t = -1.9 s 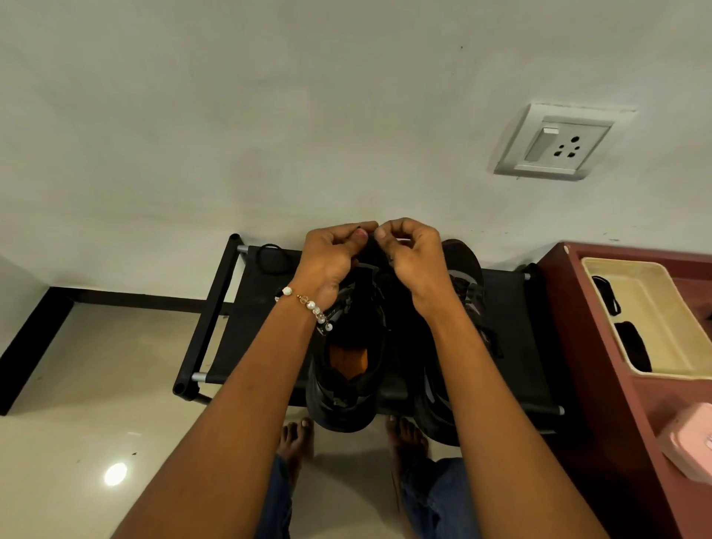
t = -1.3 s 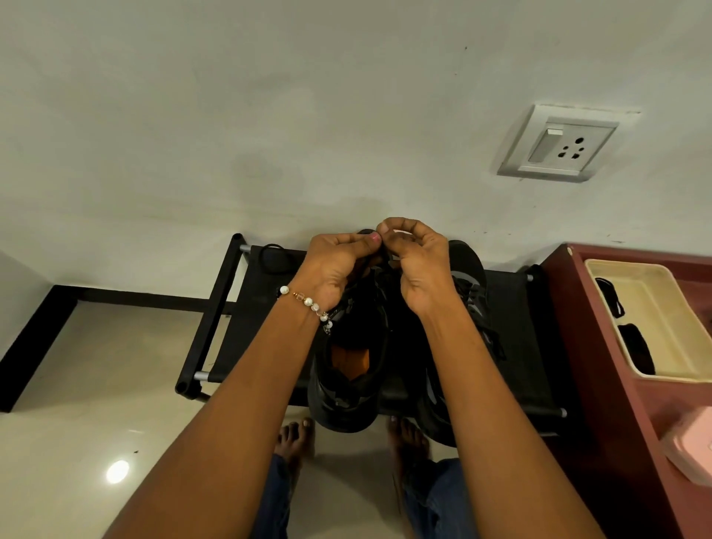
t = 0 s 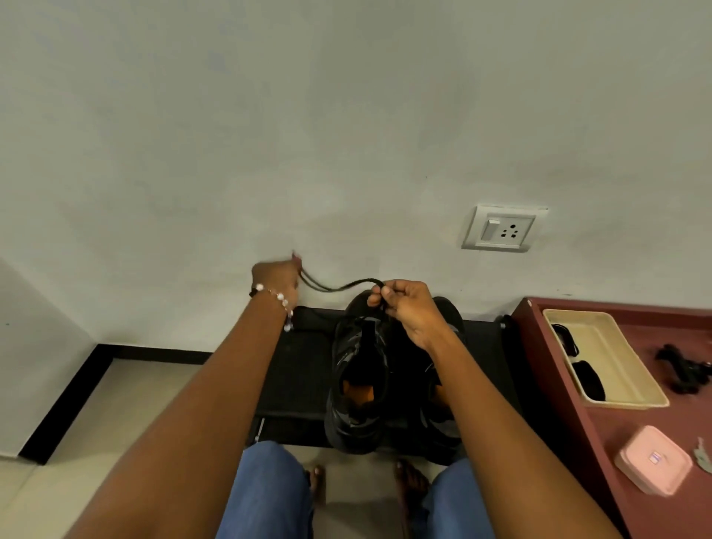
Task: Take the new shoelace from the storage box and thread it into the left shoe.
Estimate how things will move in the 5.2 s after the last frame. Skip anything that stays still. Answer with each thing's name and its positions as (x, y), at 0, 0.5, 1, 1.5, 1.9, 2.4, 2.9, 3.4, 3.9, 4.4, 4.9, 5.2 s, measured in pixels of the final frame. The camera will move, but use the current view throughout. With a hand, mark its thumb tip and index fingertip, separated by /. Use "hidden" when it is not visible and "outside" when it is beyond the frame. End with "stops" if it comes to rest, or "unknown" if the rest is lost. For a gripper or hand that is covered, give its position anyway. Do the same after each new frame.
black shoelace: (347, 286) (368, 253) (379, 216) (379, 271) (374, 266) (372, 233) (349, 247) (391, 292) (369, 308) (369, 308) (393, 307) (361, 304)
left hand: (303, 258)/(300, 269) (386, 349)/(361, 345) (370, 281)/(368, 262) (371, 259)/(381, 267) (366, 233)/(376, 236) (372, 186)/(383, 186) (343, 205)/(345, 215) (359, 298)/(366, 307) (368, 298)/(367, 310) (365, 298)/(364, 306) (340, 306)/(352, 302) (361, 309)/(358, 307)
right hand: (384, 293)/(372, 296) (379, 239)/(370, 238) (398, 178)/(389, 179) (388, 307)/(400, 305) (346, 349)/(392, 321) (349, 351)/(392, 320) (365, 263)/(362, 262) (410, 289)/(398, 297) (367, 311)/(366, 304) (365, 309)/(366, 289) (408, 304)/(415, 300) (360, 315)/(359, 303)

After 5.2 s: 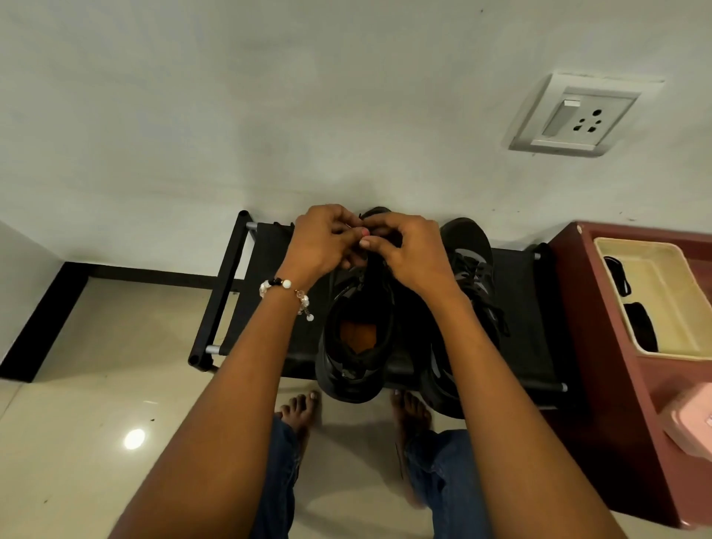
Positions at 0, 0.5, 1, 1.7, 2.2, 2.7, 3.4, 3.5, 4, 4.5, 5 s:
black shoelace: (364, 224) (366, 233) (365, 251) (357, 253) (358, 253) (358, 254) (338, 239) (320, 225) (344, 250) (344, 238) (314, 211)
left hand: (364, 231)/(360, 228) (364, 231)/(364, 213) (370, 274)/(354, 250) (346, 257)/(353, 253) (349, 255)/(349, 249) (352, 255)/(350, 248) (313, 228)/(325, 233) (289, 212)/(298, 212) (331, 245)/(334, 258) (339, 239)/(338, 230) (294, 189)/(297, 189)
right hand: (362, 239)/(362, 223) (367, 239)/(365, 226) (374, 249)/(374, 254) (361, 256)/(354, 263) (373, 257)/(362, 258) (354, 255)/(355, 258) (363, 277)/(384, 265) (370, 286)/(400, 275) (378, 295)/(386, 302) (376, 293)/(384, 302) (374, 293)/(383, 295)

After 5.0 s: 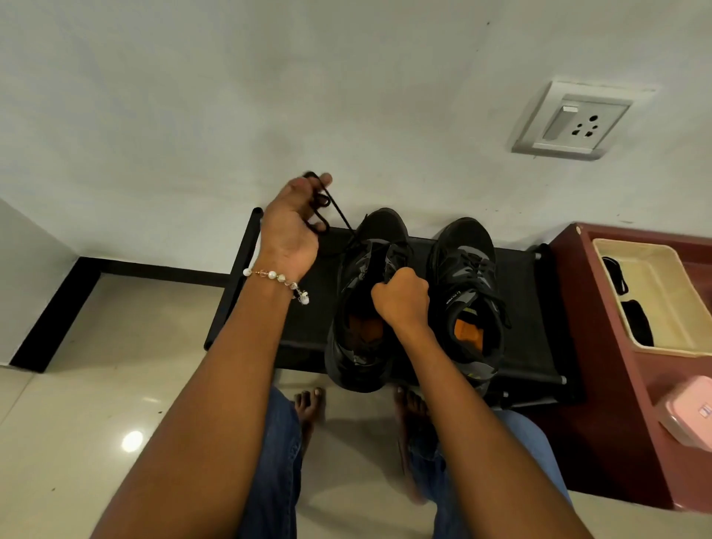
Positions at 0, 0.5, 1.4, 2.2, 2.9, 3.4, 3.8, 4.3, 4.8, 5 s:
black shoelace: (329, 204) (362, 248) (320, 253) (349, 240) (327, 198) (368, 222) (363, 207) (387, 240) (393, 241) (384, 250)
left hand: (311, 183)/(314, 183) (356, 249)/(354, 249) (303, 221)/(309, 230) (342, 230)/(337, 249) (310, 157)/(328, 140) (358, 209)/(367, 204) (323, 192)/(328, 205) (380, 236)/(380, 203) (388, 238)/(392, 234) (377, 243)/(379, 244)
right hand: (382, 286)/(391, 288) (382, 284)/(391, 285) (386, 288)/(393, 284) (389, 285)/(393, 281) (316, 267)/(308, 263) (387, 211)/(375, 231) (423, 222)/(410, 235) (401, 235)/(408, 240) (394, 238)/(404, 235) (373, 274)/(392, 263)

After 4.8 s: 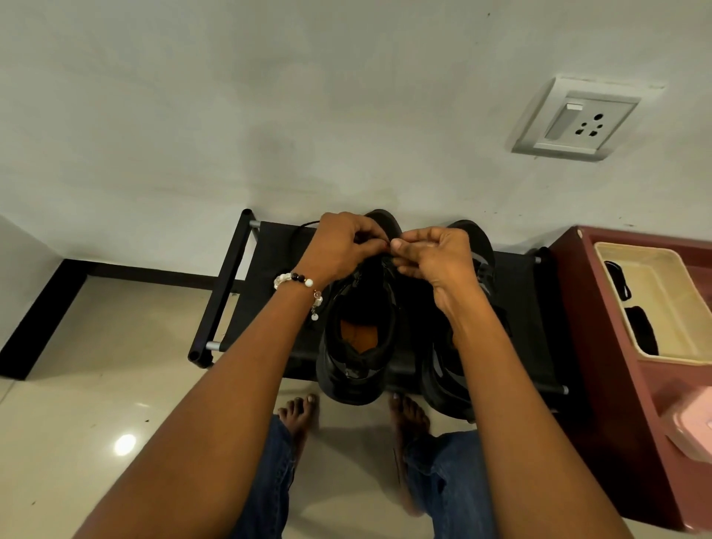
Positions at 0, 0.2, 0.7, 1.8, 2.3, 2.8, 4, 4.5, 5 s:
black shoelace: (388, 246) (379, 254) (385, 259) (387, 256) (431, 255) (428, 225) (395, 256) (411, 253) (418, 247)
left hand: (383, 242)/(387, 238) (371, 247)/(373, 248) (379, 257)/(379, 256) (381, 258)/(382, 257) (386, 296)/(352, 265) (380, 298)/(334, 271) (370, 295)/(332, 268) (363, 295)/(334, 270) (386, 300)/(341, 256)
right hand: (389, 243)/(400, 239) (367, 281)/(387, 268) (385, 278)/(387, 269) (393, 249)/(392, 264) (495, 192)/(491, 195) (456, 206)/(456, 207) (396, 265)/(396, 249) (412, 262)/(404, 269) (444, 258)/(436, 237)

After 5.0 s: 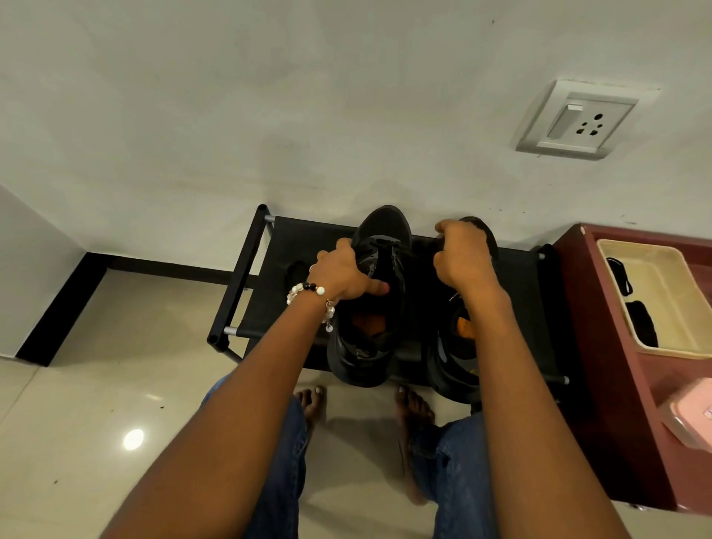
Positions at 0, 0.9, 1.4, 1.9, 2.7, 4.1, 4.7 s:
black shoelace: (425, 240) (374, 255) (373, 253) (371, 253) (340, 220) (359, 235) (324, 222)
left hand: (394, 289)/(352, 248) (374, 267)/(369, 250) (376, 267)/(370, 249) (363, 253)/(364, 245) (313, 211)/(319, 208) (359, 233)/(359, 244) (283, 177)/(290, 189)
right hand: (449, 250)/(442, 230) (385, 251)/(383, 258) (382, 251)/(377, 255) (373, 261)/(376, 255) (379, 281)/(405, 279) (391, 286)/(401, 286) (393, 283)/(397, 288)

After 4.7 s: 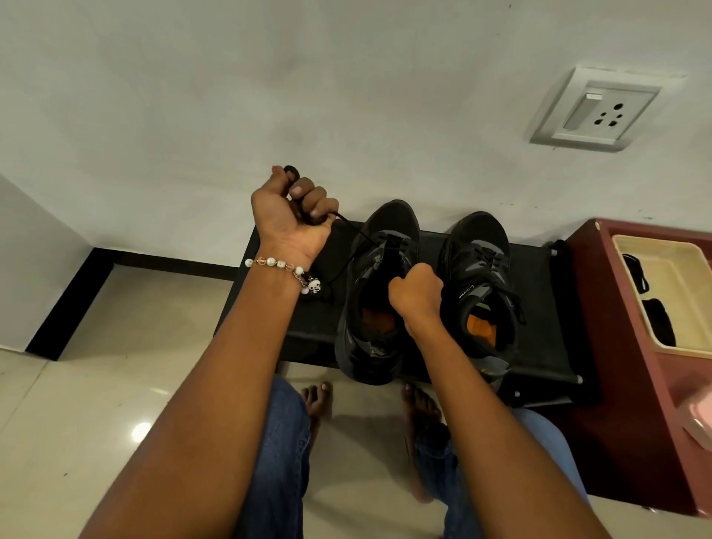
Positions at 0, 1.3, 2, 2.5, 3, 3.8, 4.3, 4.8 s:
black shoelace: (332, 217) (364, 251) (338, 212) (344, 191) (399, 220) (395, 237) (404, 233) (398, 245)
left hand: (290, 170)/(297, 183) (358, 246)/(346, 261) (338, 178)/(344, 178) (318, 167)/(331, 151) (394, 214)/(406, 204) (355, 221)/(339, 207) (399, 230)/(400, 225) (388, 247)/(390, 236)
right hand: (401, 280)/(405, 284) (392, 282)/(399, 279) (389, 246)/(393, 245) (356, 236)/(346, 251) (412, 207)/(403, 230) (426, 236)/(417, 230) (410, 233)/(409, 231) (400, 269)/(408, 268)

